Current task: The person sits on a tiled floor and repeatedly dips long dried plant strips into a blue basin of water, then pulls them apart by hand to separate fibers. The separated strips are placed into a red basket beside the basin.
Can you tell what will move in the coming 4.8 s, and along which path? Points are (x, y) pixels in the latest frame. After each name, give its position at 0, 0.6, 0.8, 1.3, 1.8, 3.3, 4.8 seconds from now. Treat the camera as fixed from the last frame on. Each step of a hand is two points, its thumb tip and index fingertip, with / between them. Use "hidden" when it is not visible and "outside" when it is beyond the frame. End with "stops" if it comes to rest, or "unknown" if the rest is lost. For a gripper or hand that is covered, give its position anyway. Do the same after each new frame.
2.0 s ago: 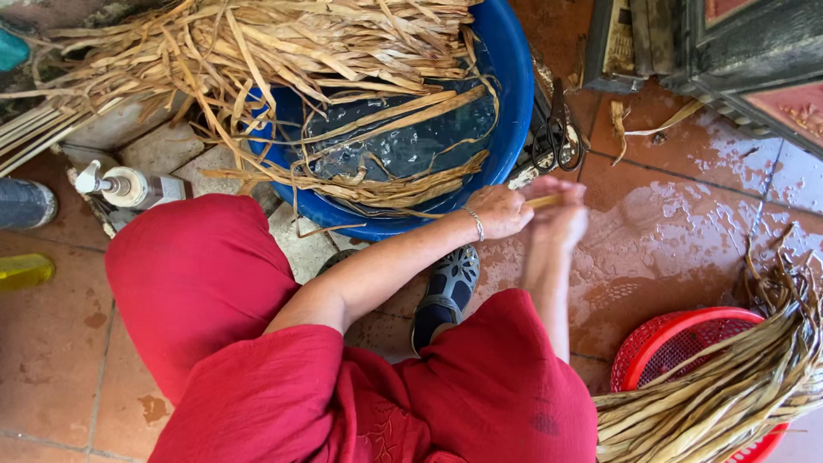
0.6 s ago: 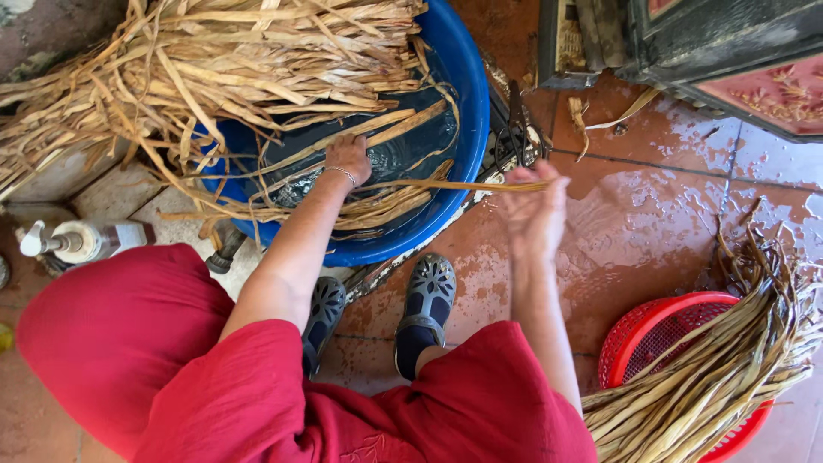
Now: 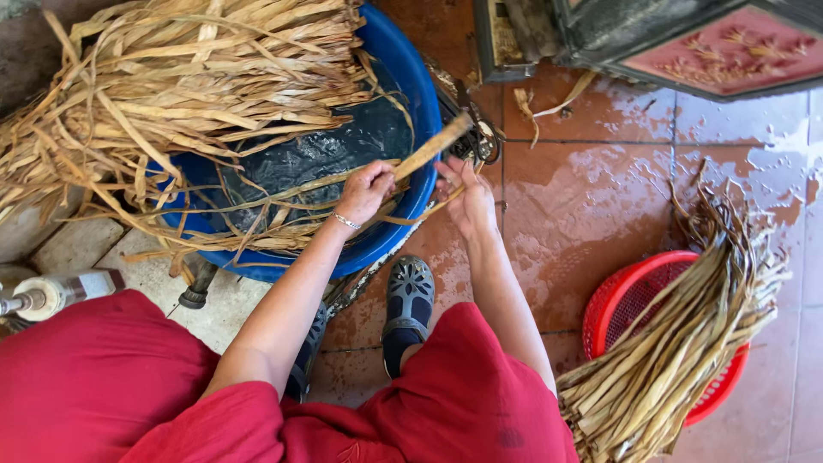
small bunch of wet tan plant strips: (409, 193) (445, 191) (451, 196) (437, 209) (463, 212) (431, 224) (459, 209)
left hand: (390, 176)/(393, 176) (464, 180)/(460, 182) (468, 189)/(462, 195) (478, 223)/(464, 230) (471, 240)/(458, 243) (348, 170)/(349, 157) (473, 218)/(466, 223)
right hand: (472, 161)/(453, 157) (478, 175)/(462, 165) (475, 178)/(462, 175) (527, 174)/(521, 172) (563, 169)/(562, 166) (516, 172)/(508, 171) (548, 165)/(547, 168)

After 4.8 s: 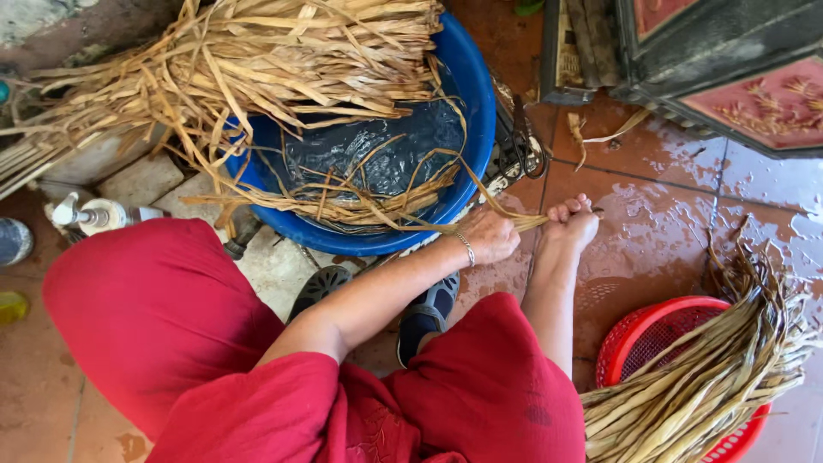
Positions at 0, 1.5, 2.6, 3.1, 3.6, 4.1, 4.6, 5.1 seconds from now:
small bunch of wet tan plant strips: (495, 221) (540, 167) (452, 168) (489, 186) (485, 187) (515, 198) (514, 182) (489, 148)
left hand: (511, 229)/(502, 234) (330, 164)/(327, 142) (429, 164)/(434, 166) (502, 181)/(496, 188) (501, 214)/(485, 219) (487, 233)/(474, 240) (411, 191)/(408, 198) (397, 200)/(393, 199)
right hand: (588, 199)/(586, 201) (726, 179)/(716, 186) (502, 136)/(503, 135) (528, 159)/(519, 157) (565, 166)/(556, 166) (643, 187)/(641, 183) (701, 191)/(695, 188) (598, 130)/(590, 120)

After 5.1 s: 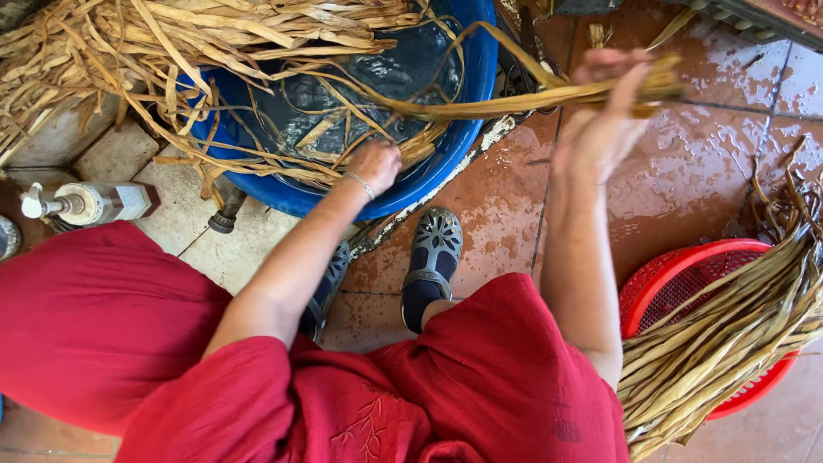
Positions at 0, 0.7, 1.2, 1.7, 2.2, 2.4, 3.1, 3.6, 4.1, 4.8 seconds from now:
small bunch of wet tan plant strips: (495, 103) (453, 132) (488, 147) (492, 155) (495, 152) (506, 149) (542, 149) (543, 90) (515, 102) (491, 126)
left hand: (394, 163)/(391, 161) (401, 124)/(405, 114) (489, 137)/(487, 129) (501, 144)/(490, 155) (527, 167)/(509, 179) (516, 188)/(494, 197) (443, 194)/(431, 196) (356, 122)/(352, 98) (371, 175)/(371, 174) (478, 111)/(478, 106)
right hand: (639, 72)/(629, 58) (512, 111)/(523, 94) (520, 121)/(513, 98) (529, 118)/(517, 115) (585, 126)/(574, 116) (636, 131)/(624, 130) (721, 150)/(719, 149) (724, 84)/(710, 67) (665, 81)/(657, 65) (527, 74)/(521, 62)

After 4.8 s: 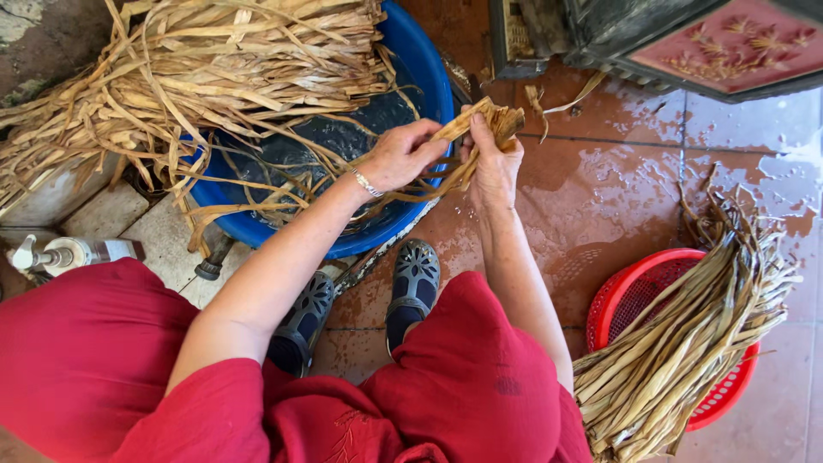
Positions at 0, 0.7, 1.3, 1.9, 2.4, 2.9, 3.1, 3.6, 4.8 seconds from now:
small bunch of wet tan plant strips: (453, 157) (425, 83) (458, 111) (480, 163) (509, 130) (469, 132) (473, 136) (443, 148) (475, 134)
left hand: (441, 146)/(441, 143) outside/(447, 27) (438, 118)/(426, 141) (399, 171)/(387, 188) (315, 146)/(317, 129) (379, 228)/(382, 212) (370, 205)/(368, 204) (382, 101)/(389, 84) (446, 134)/(437, 157)
right hand: (475, 114)/(470, 107) outside (553, 31)/(538, 34) (648, 138)/(645, 130) (696, 107)/(691, 97) (573, 80)/(560, 79) (553, 80)/(560, 76) (464, 81)/(454, 79) (562, 89)/(546, 86)

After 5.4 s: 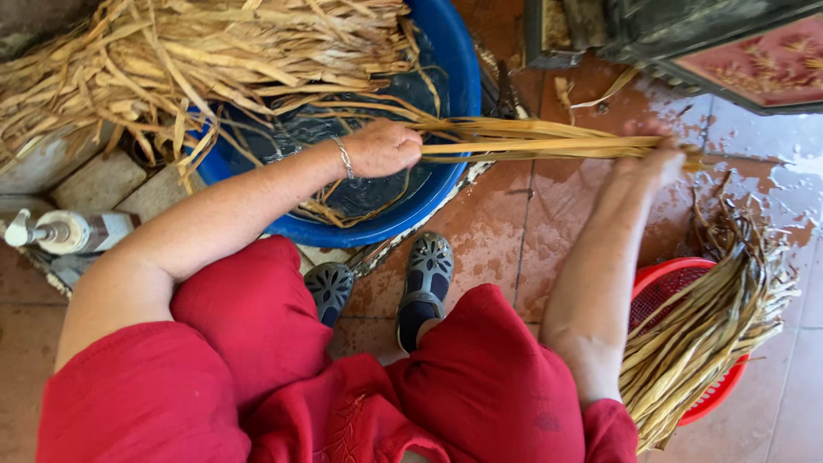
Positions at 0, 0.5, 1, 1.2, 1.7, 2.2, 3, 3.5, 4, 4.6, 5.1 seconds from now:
small bunch of wet tan plant strips: (508, 139) (556, 100) (470, 131) (479, 139) (443, 159) (446, 146) (496, 127) (526, 135) (539, 116) (479, 139) (478, 151)
left hand: (412, 151)/(402, 163) (357, 182)/(358, 183) (388, 212)/(376, 214) (369, 161)/(372, 168) (399, 149)/(417, 137) (457, 106)/(452, 124) (433, 143)/(424, 155) (373, 143)/(366, 151) (303, 175)/(309, 162) (298, 119)/(304, 109) (357, 162)/(366, 154)
right hand: (676, 146)/(667, 135) (745, 89)/(734, 56) (530, 81)/(518, 86) (528, 79)/(534, 81) (455, 91)/(454, 92) (478, 83)/(462, 82) (638, 80)/(628, 74) (725, 126)/(718, 119) (754, 99)/(733, 100) (538, 84)/(545, 77) (513, 100)/(506, 102)

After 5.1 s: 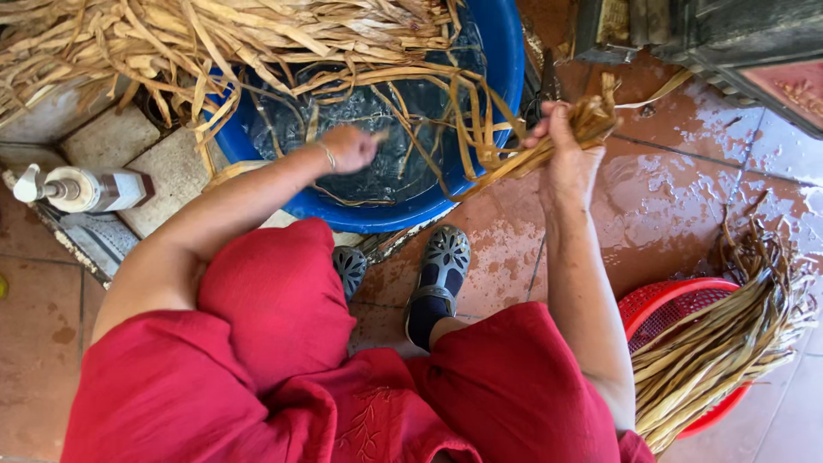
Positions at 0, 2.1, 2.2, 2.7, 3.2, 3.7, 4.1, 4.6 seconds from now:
small bunch of wet tan plant strips: (508, 161) hidden hidden (502, 146) (499, 141) (542, 112) (537, 122) (552, 141)
left hand: (371, 152)/(381, 144) (329, 151)/(330, 139) (325, 167)/(329, 152) (359, 141)/(355, 143) (508, 97)/(496, 99) unknown

